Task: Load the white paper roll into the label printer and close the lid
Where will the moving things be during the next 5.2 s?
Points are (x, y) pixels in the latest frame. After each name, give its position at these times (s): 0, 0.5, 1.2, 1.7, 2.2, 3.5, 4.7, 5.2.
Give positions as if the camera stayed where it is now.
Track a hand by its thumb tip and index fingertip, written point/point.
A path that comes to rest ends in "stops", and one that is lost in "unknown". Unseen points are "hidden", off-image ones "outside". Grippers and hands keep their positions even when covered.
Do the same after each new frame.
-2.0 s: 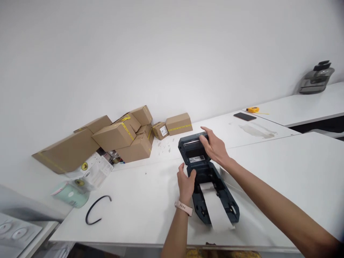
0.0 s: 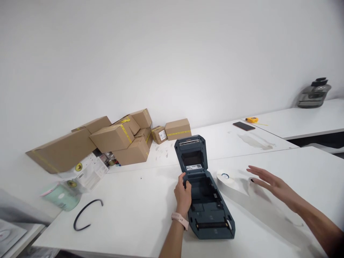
dark teal label printer with hinged lid: (203, 190) (203, 190) (203, 190) (203, 190) (199, 190) (206, 200) hidden (205, 201)
large wide white paper roll: (225, 180) (223, 180) (198, 191) (198, 190) (201, 191) stops
left hand: (188, 181)/(186, 173) (187, 181)/(186, 174) (186, 181)/(184, 174) (188, 180)/(188, 178) (206, 242)/(217, 250) (202, 243)/(199, 235) outside (202, 255)/(208, 254)
right hand: (253, 177)/(247, 167) (231, 186)/(221, 176) (205, 203)/(192, 185) (199, 201)/(191, 183) (191, 153)/(186, 146) (224, 208)/(224, 196) unknown

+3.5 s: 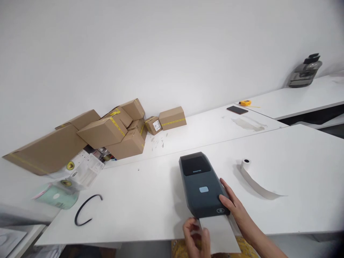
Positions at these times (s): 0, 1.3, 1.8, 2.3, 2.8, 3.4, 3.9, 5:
dark teal label printer with hinged lid: (203, 185) hidden (202, 186) (202, 186) (203, 184) (198, 174) stops
large wide white paper roll: (197, 177) (197, 177) (197, 177) (197, 177) (197, 177) (197, 177) (196, 175) (216, 160)
left hand: (201, 224)/(197, 216) (219, 237)/(222, 242) (201, 234)/(206, 232) (200, 216)/(184, 198) (184, 204)/(178, 188) (185, 168)/(184, 165) (184, 169)/(179, 156) (185, 169)/(180, 160)

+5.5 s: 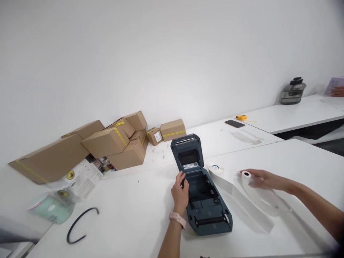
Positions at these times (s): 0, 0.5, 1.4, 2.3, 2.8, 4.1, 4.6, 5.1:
dark teal label printer with hinged lid: (200, 186) (200, 186) (200, 186) (199, 185) (203, 193) (203, 196) stops
small narrow white paper roll: hidden (205, 187) (198, 186) (200, 195) stops
left hand: (185, 180)/(182, 171) (185, 181)/(185, 174) (195, 202)/(196, 191) (211, 237)/(221, 239) (212, 244)/(221, 242) (191, 218)/(183, 209) (218, 235)/(224, 252) (187, 241)/(189, 235)

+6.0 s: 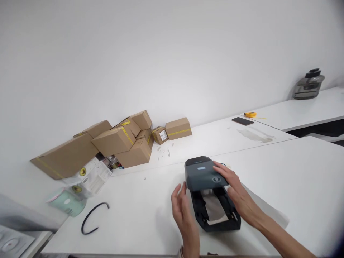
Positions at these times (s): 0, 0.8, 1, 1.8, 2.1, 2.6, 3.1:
small narrow white paper roll: (207, 193) (205, 190) (205, 192) (258, 182) (245, 186) stops
large wide white paper roll: (222, 169) (222, 169) (222, 169) (222, 169) (222, 169) (223, 168) (211, 169)
left hand: (182, 195)/(180, 187) (196, 180)/(187, 171) (193, 179)/(182, 170) stops
right hand: (224, 186)/(213, 169) (208, 188)/(205, 192) (208, 191)/(205, 195) (260, 184)/(254, 178) (247, 189)/(242, 184) (230, 176)/(218, 164) (221, 182)/(205, 166)

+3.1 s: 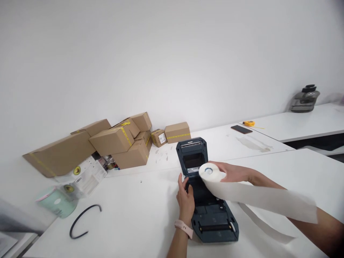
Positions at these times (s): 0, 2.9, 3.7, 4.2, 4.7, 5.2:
dark teal label printer with hinged lid: (205, 192) (209, 205) (208, 203) (209, 203) (208, 205) (208, 205)
left hand: (189, 185)/(181, 174) (218, 256)/(222, 255) (195, 210)/(184, 205) (195, 229)/(189, 220) outside (189, 242)/(194, 242)
right hand: (220, 190)/(204, 172) (227, 217)/(215, 207) (229, 215)/(230, 196) (233, 222)/(229, 199) (234, 222)/(223, 206) (213, 222)/(206, 211)

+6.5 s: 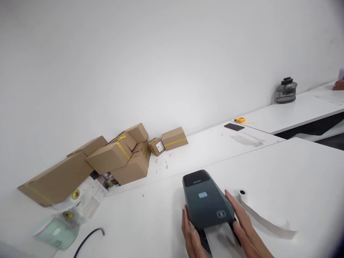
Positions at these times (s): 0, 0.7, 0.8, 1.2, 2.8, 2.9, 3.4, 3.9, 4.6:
dark teal label printer with hinged lid: (207, 204) (205, 200) (204, 200) (203, 197) stops
small narrow white paper roll: (242, 196) (242, 196) (242, 196) (242, 196) (242, 196) (242, 196) (241, 195) (222, 189) (209, 203)
large wide white paper roll: hidden (203, 198) (203, 198) (203, 198) (219, 173) (218, 176) stops
right hand: (232, 217)/(227, 194) (201, 148)/(192, 152) (198, 145)/(188, 150) (197, 146)/(191, 148) (221, 175)/(217, 166) (218, 179)/(216, 168) (244, 196)/(234, 191) (221, 195)/(213, 188) (205, 196)/(206, 201)

